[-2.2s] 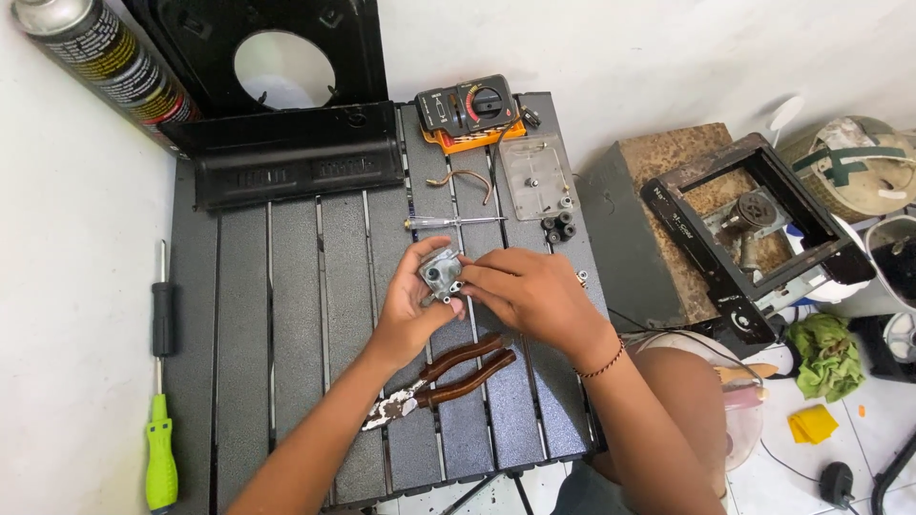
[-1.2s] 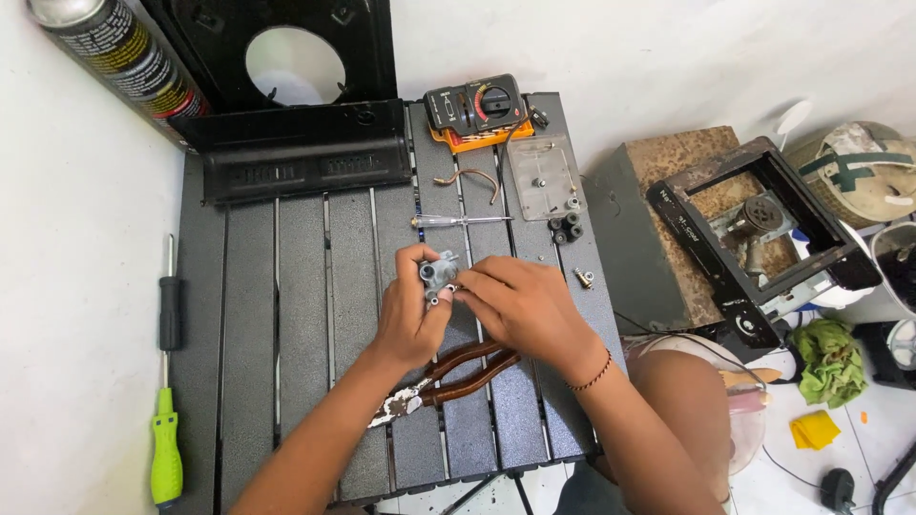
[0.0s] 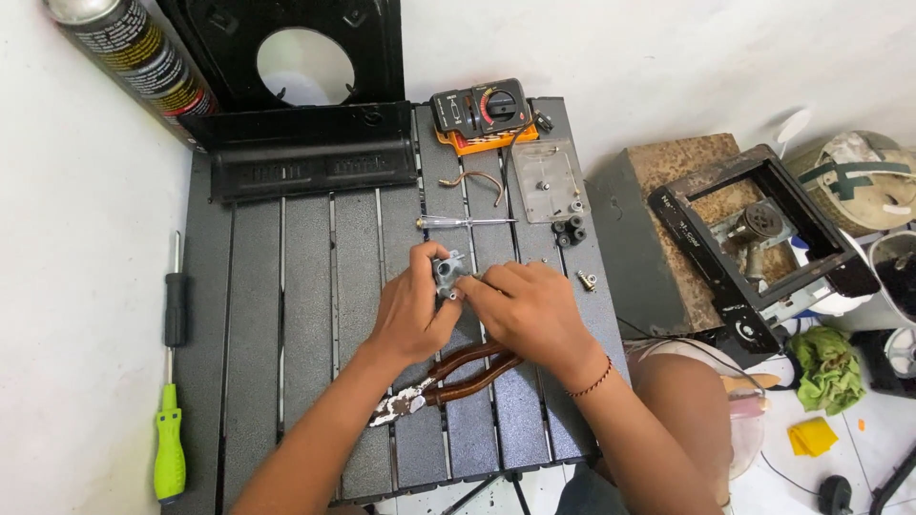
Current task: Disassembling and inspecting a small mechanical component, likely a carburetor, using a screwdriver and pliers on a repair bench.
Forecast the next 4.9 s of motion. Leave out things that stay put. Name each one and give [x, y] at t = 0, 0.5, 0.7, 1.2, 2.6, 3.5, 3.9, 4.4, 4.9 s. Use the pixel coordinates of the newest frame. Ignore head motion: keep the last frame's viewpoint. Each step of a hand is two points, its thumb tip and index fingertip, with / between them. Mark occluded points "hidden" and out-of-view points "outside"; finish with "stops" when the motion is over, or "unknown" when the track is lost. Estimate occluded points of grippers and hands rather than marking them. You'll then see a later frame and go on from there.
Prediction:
small gray metal valve body: [449, 275] [451, 276] [453, 277] [455, 281] [421, 256] stops
left hand: [451, 299]/[448, 262] [449, 304]/[452, 266] [450, 306]/[453, 267] [453, 303]/[456, 271] [429, 277]/[417, 244] stops
right hand: [471, 287]/[462, 286] [479, 295]/[465, 288] [479, 295]/[462, 290] [475, 291]/[468, 294] [560, 284]/[554, 249] [562, 264]/[566, 241] [563, 260]/[568, 238] [563, 264]/[568, 239] [547, 283]/[565, 229]

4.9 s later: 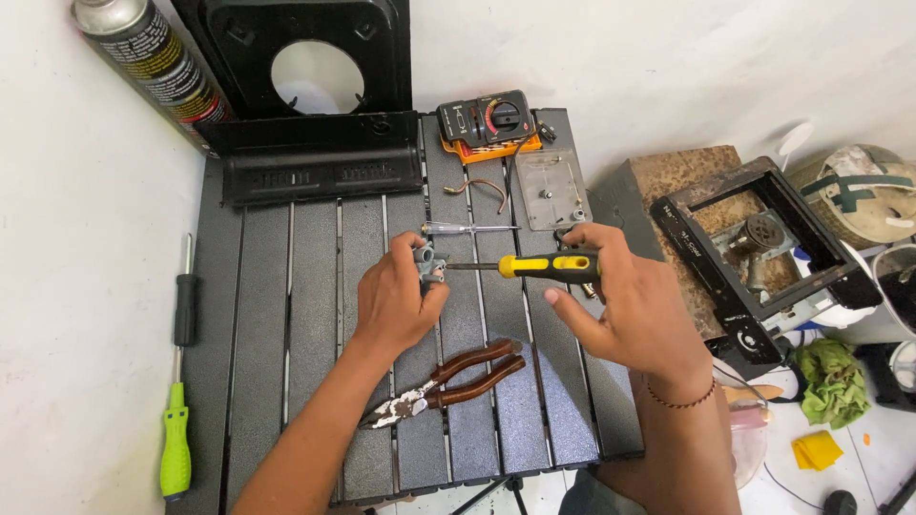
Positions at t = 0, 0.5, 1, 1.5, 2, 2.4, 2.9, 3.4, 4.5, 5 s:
small gray metal valve body: [428, 265] [430, 265] [429, 267] [434, 271] [436, 271] [434, 271] [417, 256] [420, 251] [403, 249] [405, 249]
yellow and black screwdriver: [525, 266] [529, 263] [526, 264] [531, 254] [530, 266] [523, 276] [520, 266] [520, 267] [506, 269] [506, 268]
left hand: [434, 280]/[421, 247] [436, 283]/[422, 249] [433, 284]/[421, 248] [439, 288]/[429, 254] [444, 291]/[434, 259] [442, 288]/[432, 258] [428, 271]/[412, 235] [435, 295]/[421, 223] [415, 263]/[405, 225] [421, 265]/[408, 227]
right hand: [549, 289]/[567, 236] [566, 260]/[576, 239] [558, 271]/[578, 247] [557, 260]/[576, 218] [549, 277]/[578, 236] [540, 290]/[553, 260] [543, 278]/[552, 253] [550, 284]/[536, 257] [530, 283]/[520, 265] [530, 285]/[520, 266]

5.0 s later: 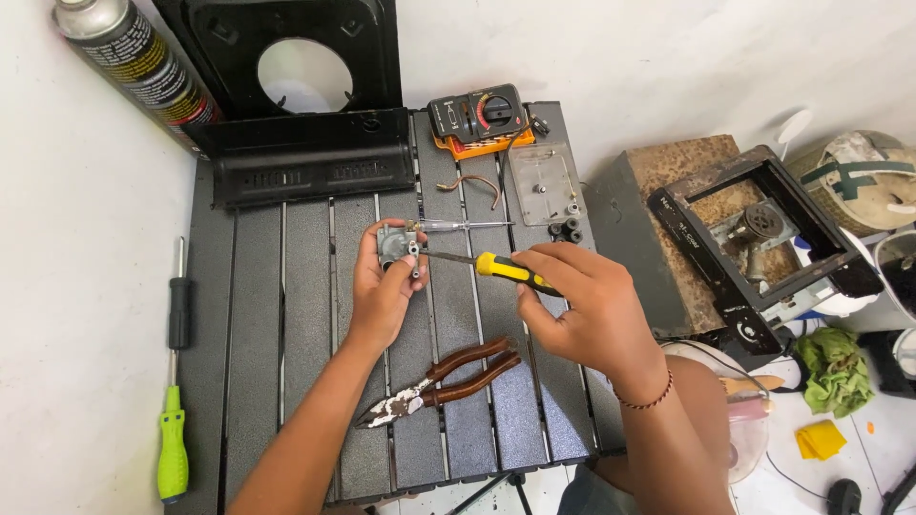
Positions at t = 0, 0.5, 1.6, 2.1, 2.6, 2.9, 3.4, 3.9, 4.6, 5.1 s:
small gray metal valve body: [398, 248] [400, 242] [439, 271] [441, 274] [436, 281] [435, 282] [399, 260] [430, 268] [437, 282] [446, 289]
yellow and black screwdriver: [497, 265] [533, 231] [496, 285] [500, 283] [493, 288] [491, 282] [486, 268] [486, 292] stops
left hand: [414, 263]/[400, 225] [384, 248]/[399, 212] [440, 289]/[428, 253] [454, 299]/[451, 247] [450, 305]/[446, 268] [449, 302]/[445, 268] [386, 270]/[394, 236] [430, 274]/[428, 244] [461, 310]/[453, 257] [463, 318]/[465, 261]
right hand: [521, 280]/[511, 262] [554, 246]/[554, 228] [448, 284]/[458, 264] [457, 279]/[465, 270] [454, 285]/[459, 278] [456, 288]/[456, 277] [483, 279]/[480, 256] [510, 277]/[505, 259] [537, 265]/[537, 264] [493, 280]/[481, 279]

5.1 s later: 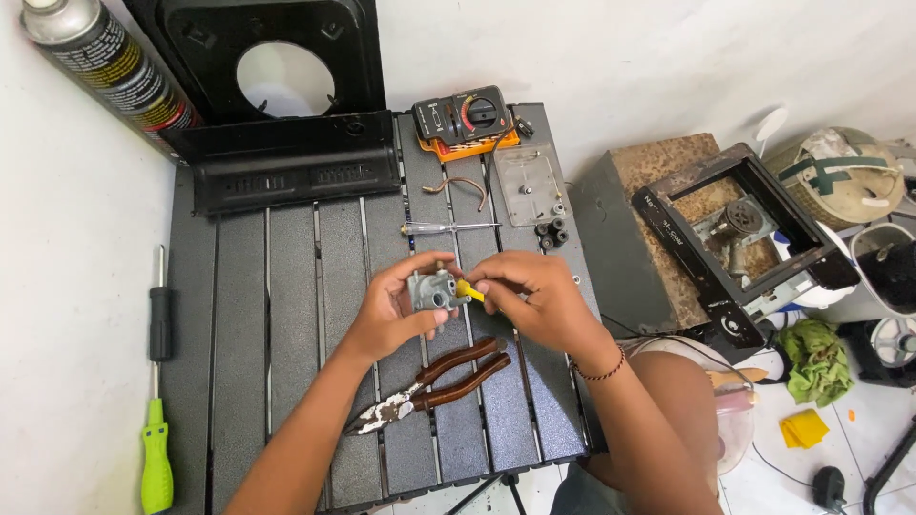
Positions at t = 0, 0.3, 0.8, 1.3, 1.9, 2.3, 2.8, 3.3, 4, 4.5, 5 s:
left hand: [450, 321]/[451, 263] [442, 312]/[446, 253] [436, 309]/[442, 251] [435, 309]/[442, 256] [437, 311]/[445, 256] [438, 311]/[446, 256] [438, 305]/[434, 260] [448, 302]/[448, 254] [447, 306]/[449, 262] [451, 321]/[446, 257] [444, 324]/[449, 262]
right hand: [479, 282]/[467, 281] [468, 297]/[453, 298] [454, 290]/[447, 291] [456, 289]/[449, 291] [456, 289]/[449, 293] [456, 288]/[450, 295] [459, 293]/[446, 292] stops

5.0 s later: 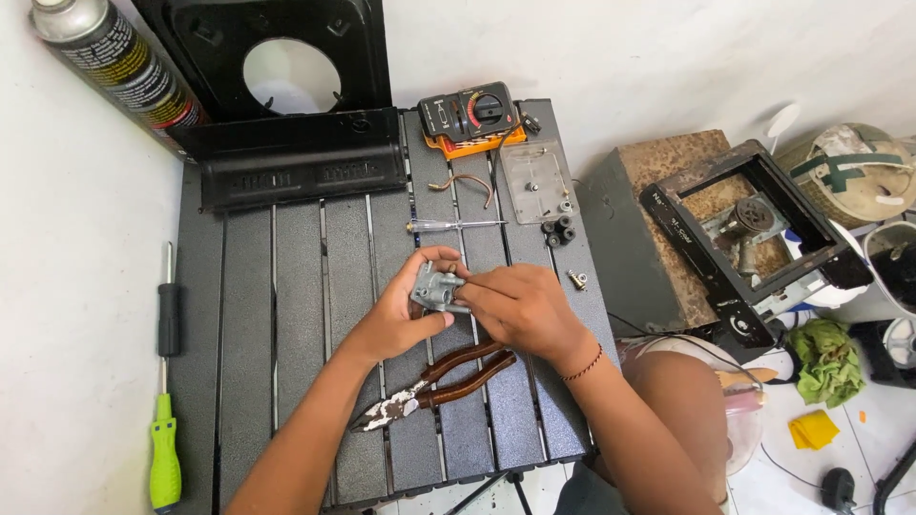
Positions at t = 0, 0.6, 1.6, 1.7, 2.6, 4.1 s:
small gray metal valve body: [438, 289] [414, 278] [405, 278] [405, 276] [398, 276] [388, 271]
yellow and black screwdriver: hidden [476, 289] [507, 281] [506, 281] [497, 284] [485, 287]
left hand: [451, 321]/[455, 259] [444, 311]/[433, 259] [429, 301]/[425, 257] [427, 297]/[423, 256] [417, 291]/[408, 266] [410, 285]/[397, 261]
right hand: [466, 292]/[456, 294] [484, 308]/[485, 288] [511, 292]/[500, 273] [508, 292]/[500, 273] [508, 293]/[505, 280] [504, 304]/[495, 277]

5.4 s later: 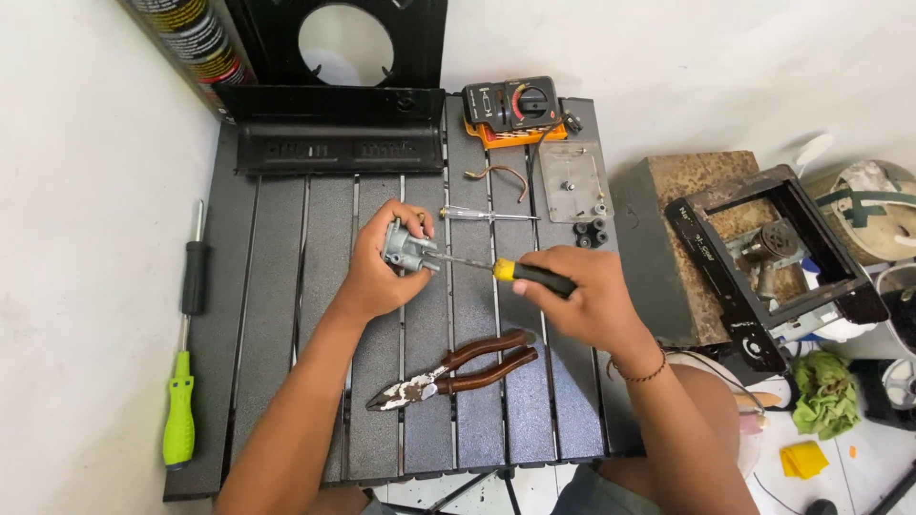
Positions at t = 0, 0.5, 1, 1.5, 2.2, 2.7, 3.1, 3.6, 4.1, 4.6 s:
yellow and black screwdriver: [507, 270] [496, 257] [497, 268] [495, 263] [520, 253] [506, 261] stops
left hand: [433, 263]/[417, 239] [413, 225]/[410, 222] [391, 216]/[406, 242] [383, 211]/[401, 239] [418, 226]/[409, 229] [410, 223]/[412, 229] [408, 223]/[412, 230] [420, 224]/[422, 230] [408, 221]/[413, 227] [420, 228]/[422, 232]
right hand: [515, 279]/[512, 267] [505, 271]/[509, 250] [505, 272]/[504, 264] [498, 274]/[496, 261] [525, 264]/[528, 250] [515, 271]/[517, 258] [517, 268]/[519, 256] [514, 275]/[514, 263] stops

